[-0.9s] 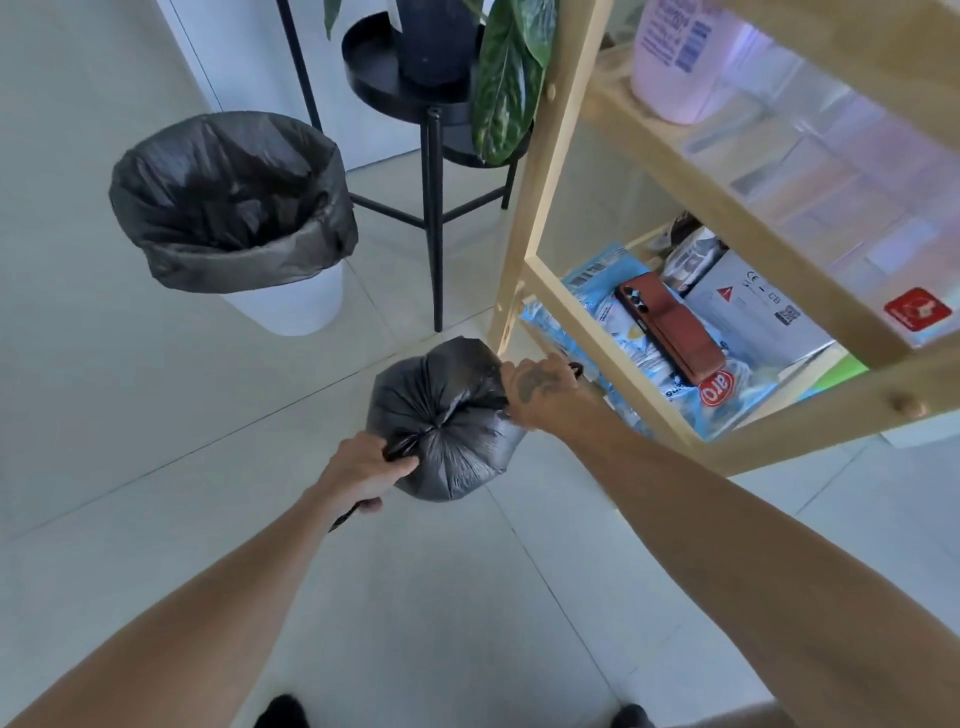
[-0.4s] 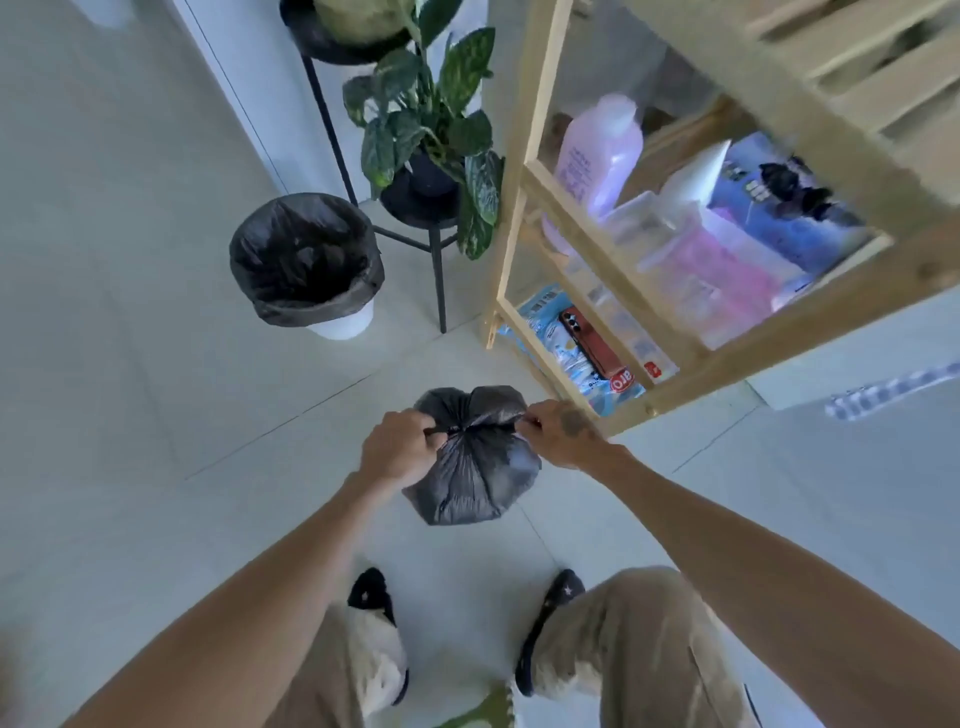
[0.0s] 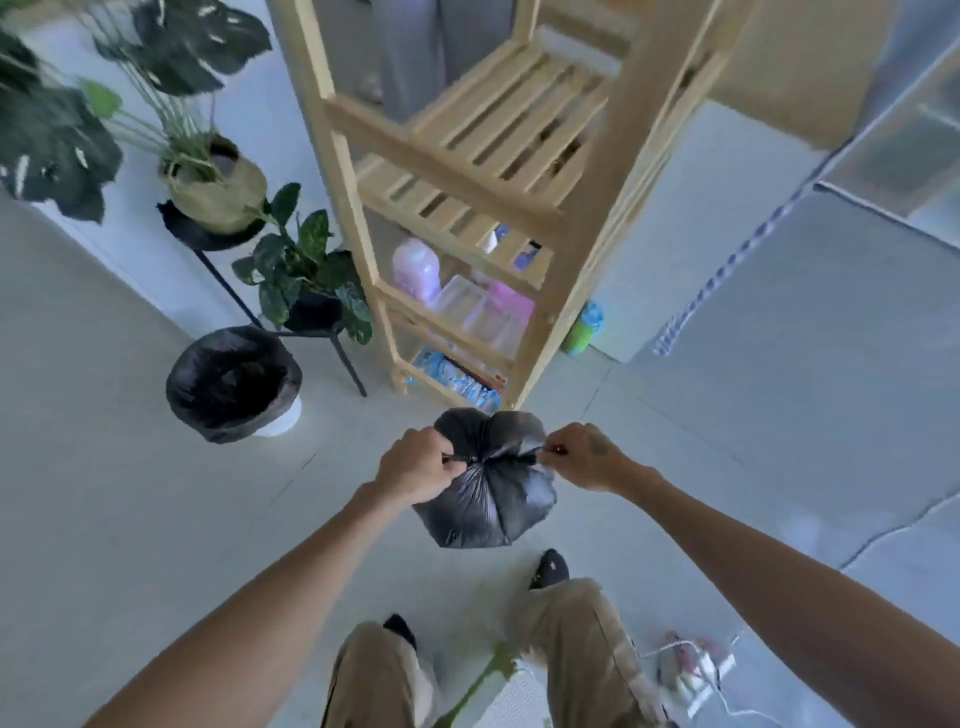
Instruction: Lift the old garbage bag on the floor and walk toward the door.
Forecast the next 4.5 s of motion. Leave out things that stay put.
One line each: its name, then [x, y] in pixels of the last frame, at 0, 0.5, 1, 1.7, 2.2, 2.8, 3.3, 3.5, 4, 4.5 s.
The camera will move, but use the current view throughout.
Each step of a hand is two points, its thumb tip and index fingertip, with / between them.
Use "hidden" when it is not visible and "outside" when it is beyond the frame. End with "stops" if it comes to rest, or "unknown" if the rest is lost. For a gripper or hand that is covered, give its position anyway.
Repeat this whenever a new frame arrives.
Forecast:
tied black garbage bag: [486, 479] [880, 451] outside outside outside outside outside outside outside outside
left hand: [456, 465]/[432, 472] [862, 374]/[857, 371] outside outside outside outside outside outside outside outside
right hand: [549, 458]/[572, 471] outside outside outside outside outside outside outside outside outside

